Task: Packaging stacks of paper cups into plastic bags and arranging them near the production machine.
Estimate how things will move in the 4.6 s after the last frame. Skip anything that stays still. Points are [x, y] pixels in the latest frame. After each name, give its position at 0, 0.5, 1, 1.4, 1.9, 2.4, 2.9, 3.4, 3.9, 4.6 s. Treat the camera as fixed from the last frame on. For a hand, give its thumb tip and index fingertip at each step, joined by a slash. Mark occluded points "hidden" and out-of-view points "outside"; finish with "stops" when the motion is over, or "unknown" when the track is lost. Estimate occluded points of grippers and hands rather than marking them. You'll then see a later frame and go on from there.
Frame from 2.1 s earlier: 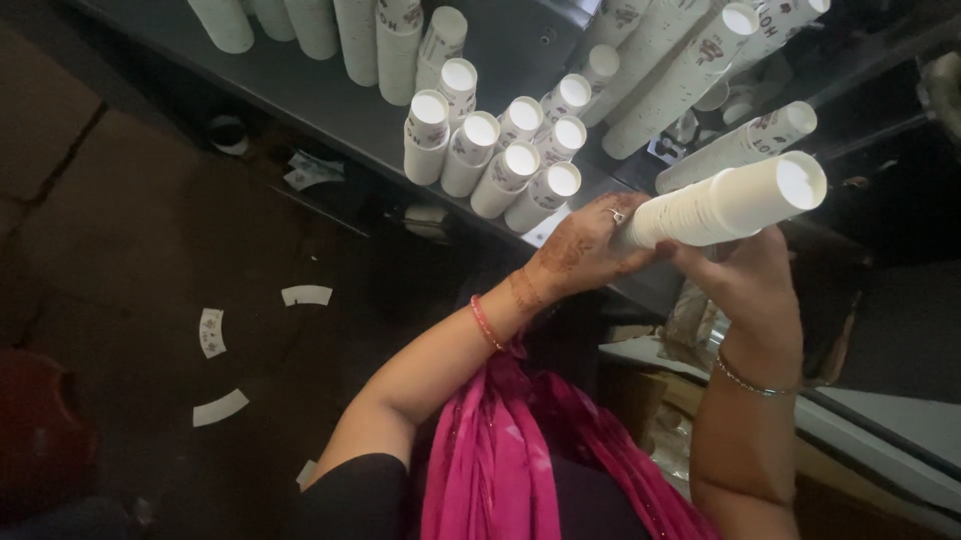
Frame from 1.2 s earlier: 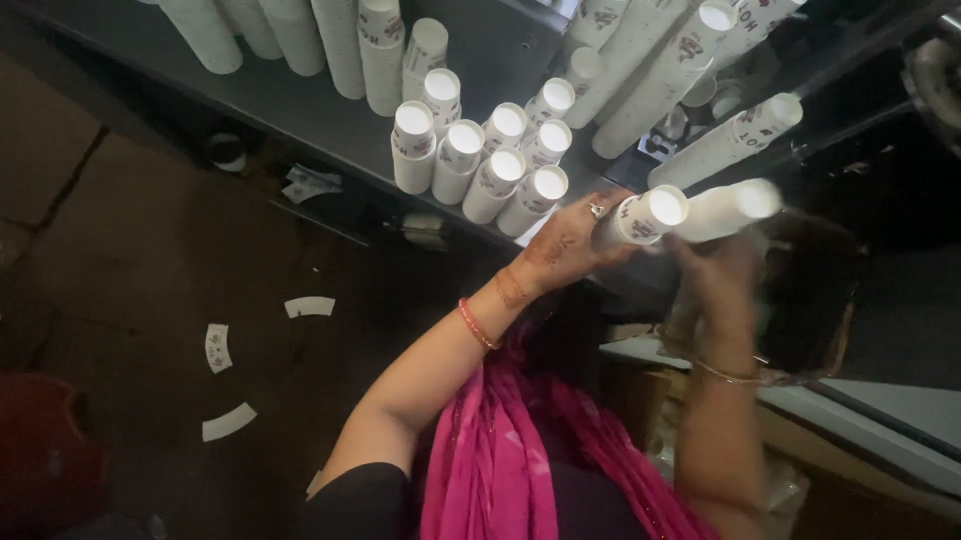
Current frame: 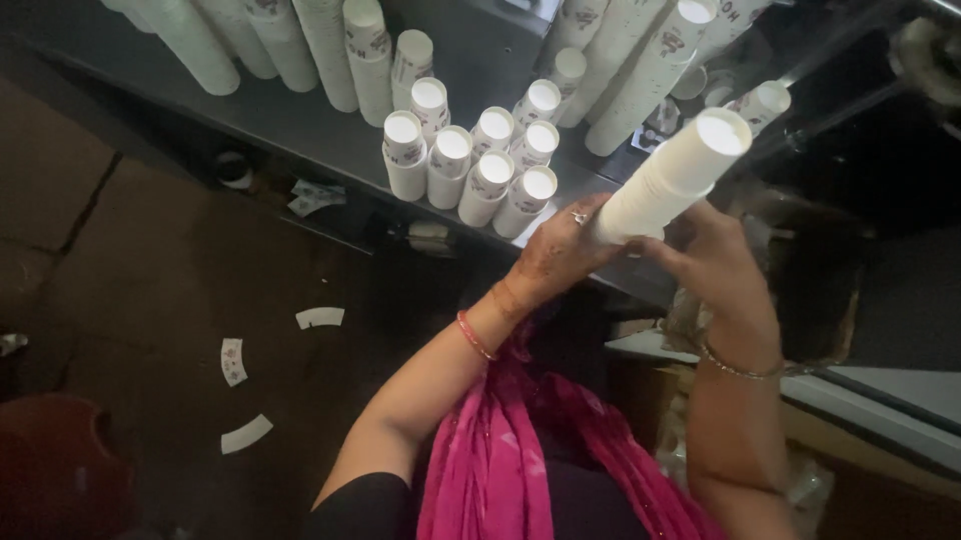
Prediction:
tall stack of white paper cups: [679, 172] [681, 173] [698, 186] [821, 211] [749, 206] [698, 198] [727, 204] [742, 208] [746, 213] [708, 214]
short stack of printed paper cups: [608, 225] [614, 223] [625, 230] [639, 219] [647, 219] [623, 242] [629, 237] [631, 237] [635, 239] [638, 230]
left hand: [627, 244]/[613, 193] [626, 246]/[622, 188] [651, 244]/[643, 190] [646, 247]/[635, 192] [637, 259]/[633, 196] [645, 257]/[640, 203] [642, 259]/[637, 203] [649, 258]/[642, 207] [647, 261]/[640, 210] [632, 263]/[631, 206]
right hand: [640, 242]/[657, 191] [658, 212]/[694, 140] [647, 233]/[690, 164] [689, 227]/[732, 183] [696, 225]/[733, 198] [648, 240]/[697, 174] [667, 239]/[701, 195] [675, 244]/[710, 197] [684, 244]/[728, 197] [665, 240]/[699, 210]

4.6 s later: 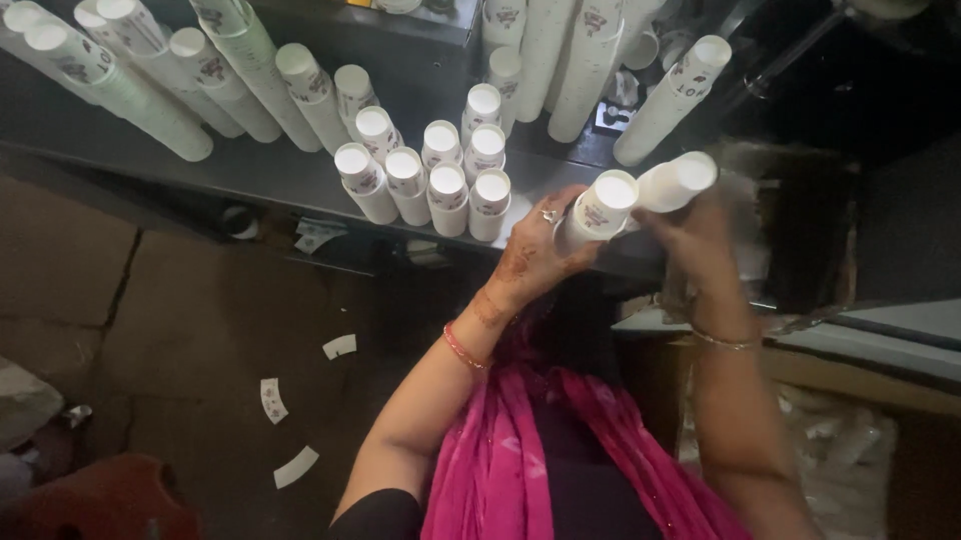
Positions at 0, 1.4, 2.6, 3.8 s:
tall stack of white paper cups: [674, 181] [633, 182] [630, 197] [642, 202]
left hand: [599, 244]/[586, 188] [589, 244]/[572, 206] [557, 258]/[548, 226] [574, 261]/[562, 226]
right hand: [635, 215]/[665, 179] [585, 245]/[588, 190] [595, 239]/[585, 196] [571, 261]/[576, 218]

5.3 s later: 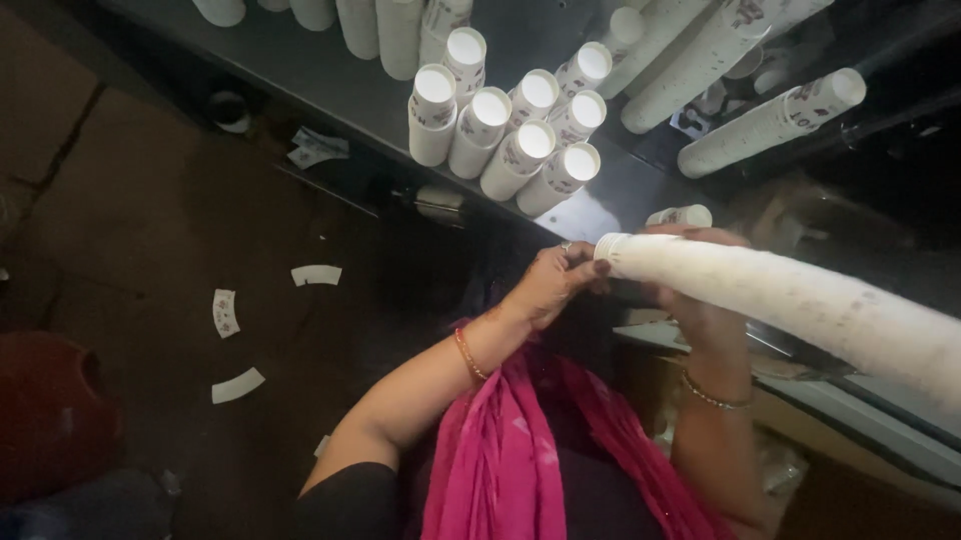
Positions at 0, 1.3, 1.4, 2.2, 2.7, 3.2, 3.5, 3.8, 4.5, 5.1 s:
tall stack of white paper cups: [781, 293] [684, 229] [686, 225] [709, 210] [733, 212] [745, 207] [743, 204] [730, 203] [724, 182] [708, 191]
left hand: [603, 266]/[610, 264] [601, 263]/[600, 223] [599, 260]/[597, 220] [599, 269]/[601, 230] [600, 268]/[603, 230] [606, 264]/[609, 228] [606, 260]/[608, 229] [604, 263]/[601, 228] [606, 254]/[606, 218] [599, 251]/[592, 212]
right hand: [637, 277]/[670, 240] [614, 261]/[620, 225] [639, 247]/[643, 216] outside outside outside outside outside outside outside

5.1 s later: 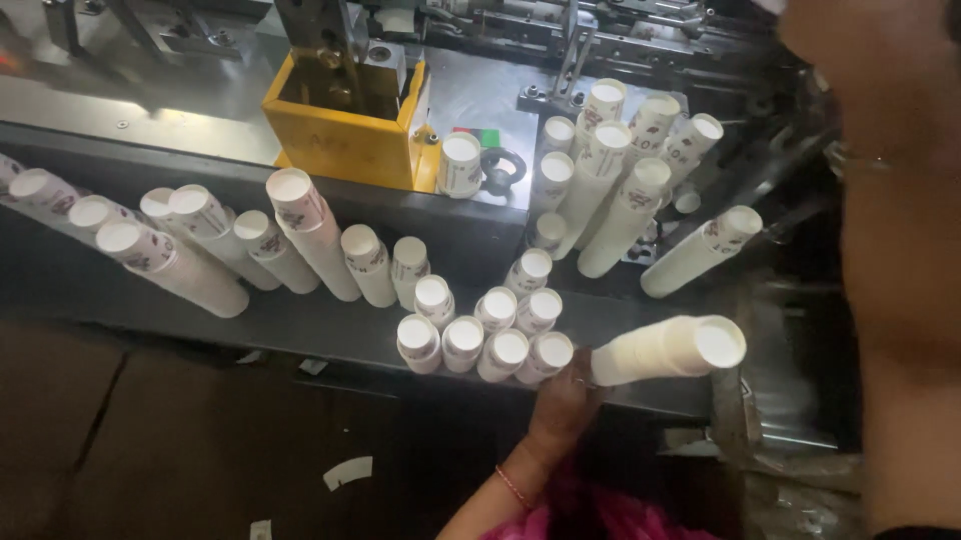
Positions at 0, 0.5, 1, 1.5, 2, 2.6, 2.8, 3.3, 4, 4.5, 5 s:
tall stack of white paper cups: [667, 351] [706, 376] stops
single printed paper cup: [459, 165] [459, 165] [459, 165] [459, 165] [499, 183] [515, 526] outside [584, 524] [561, 483] [560, 482] [600, 493]
crumpled printed paper cup blank: [769, 6] [746, 442] [554, 482] [497, 482] [478, 485] [462, 490] [518, 509] [538, 493] [518, 463] [517, 461] [557, 478]
left hand: [610, 382]/[589, 349] [584, 422]/[578, 396] [580, 483]/[586, 467] [514, 472]/[517, 466] [485, 471]/[494, 465] [473, 482]/[498, 471] [564, 527]/[557, 483] [559, 515]/[558, 481] [545, 482]/[537, 453] [543, 478]/[536, 450] [576, 486]/[573, 468]
right hand: [820, 2]/[821, 9] [843, 473]/[859, 469] [607, 497]/[587, 481] [533, 136]/[532, 134] [483, 163]/[495, 136] [482, 517]/[511, 507] [521, 505]/[533, 510] [812, 231]/[802, 226] [488, 160]/[478, 156] [494, 158]/[480, 150] [732, 207]/[675, 162]

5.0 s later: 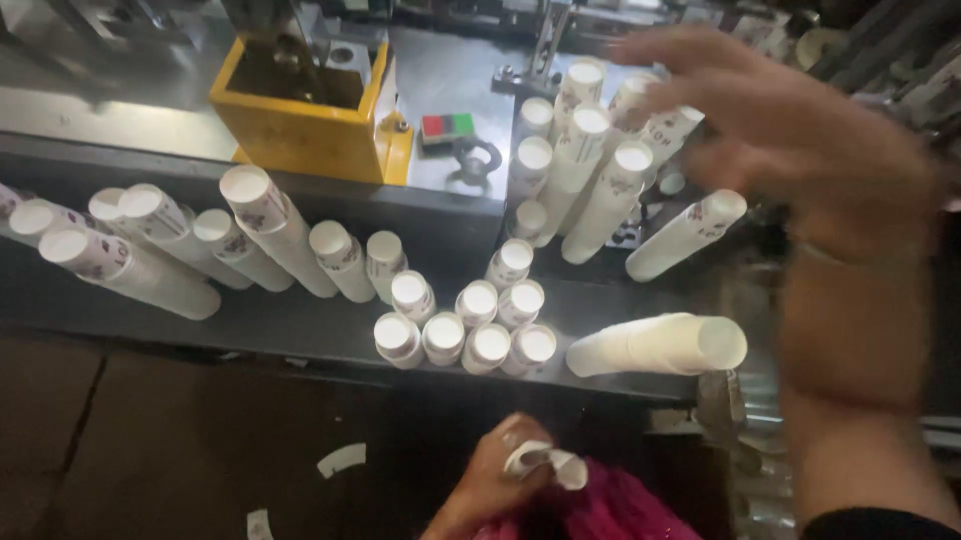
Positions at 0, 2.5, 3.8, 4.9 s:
single printed paper cup: [568, 469] [471, 426] [465, 432] [459, 464]
crumpled printed paper cup blank: [526, 457] [458, 437] [453, 441] [435, 444]
left hand: [545, 464]/[542, 446] [473, 427]/[465, 424] [471, 433]/[459, 429] [461, 445]/[453, 427]
right hand: [677, 175]/[619, 128] [772, 11]/outside [747, 19]/[764, 9] [510, 225]/[499, 209]

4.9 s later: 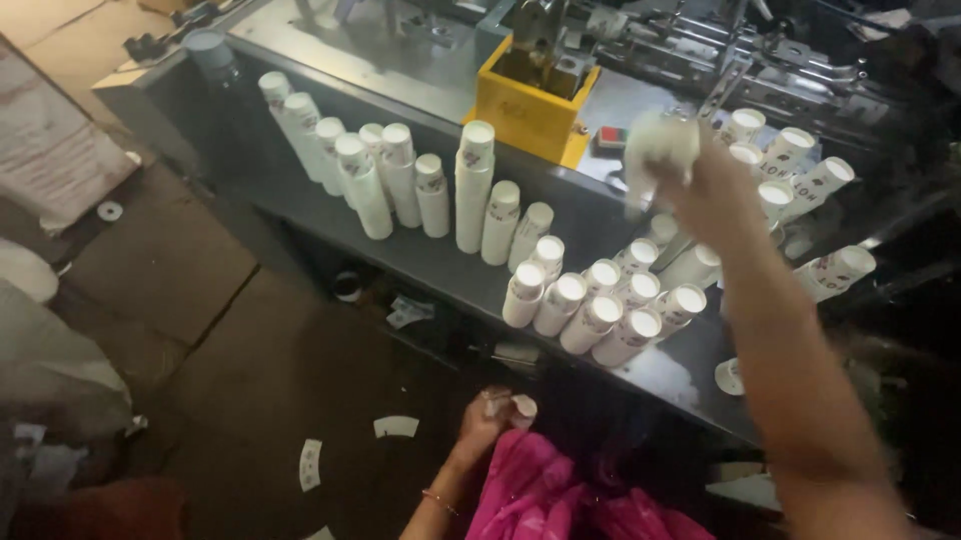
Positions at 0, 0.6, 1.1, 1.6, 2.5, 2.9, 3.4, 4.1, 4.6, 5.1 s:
single printed paper cup: [522, 409] [526, 478] outside hidden hidden hidden hidden hidden hidden hidden
crumpled printed paper cup blank: [495, 405] [514, 477] outside hidden hidden hidden hidden hidden hidden hidden
crumpled white paper scrap: [658, 153] [500, 439] outside hidden hidden hidden hidden hidden hidden hidden
short stack of printed paper cups: [676, 309] [676, 309] [676, 309] [676, 309] [676, 309] [695, 328] [718, 381] [719, 364] [717, 370] [698, 371]
left hand: [518, 415]/[516, 396] [505, 443]/[520, 433] outside outside [524, 427]/[527, 422] [653, 428]/[651, 424] [705, 420]/[686, 388] [693, 389]/[677, 395] [699, 397]/[688, 402] [703, 397]/[693, 420]
right hand: [653, 165]/[645, 156] [515, 454]/[502, 423] [497, 464]/[491, 454] [513, 443]/[517, 435] [746, 377]/[746, 363] [727, 351]/[739, 309] [741, 415]/[754, 374] [717, 386]/[730, 351] [714, 395]/[724, 356] [759, 386]/[781, 343]

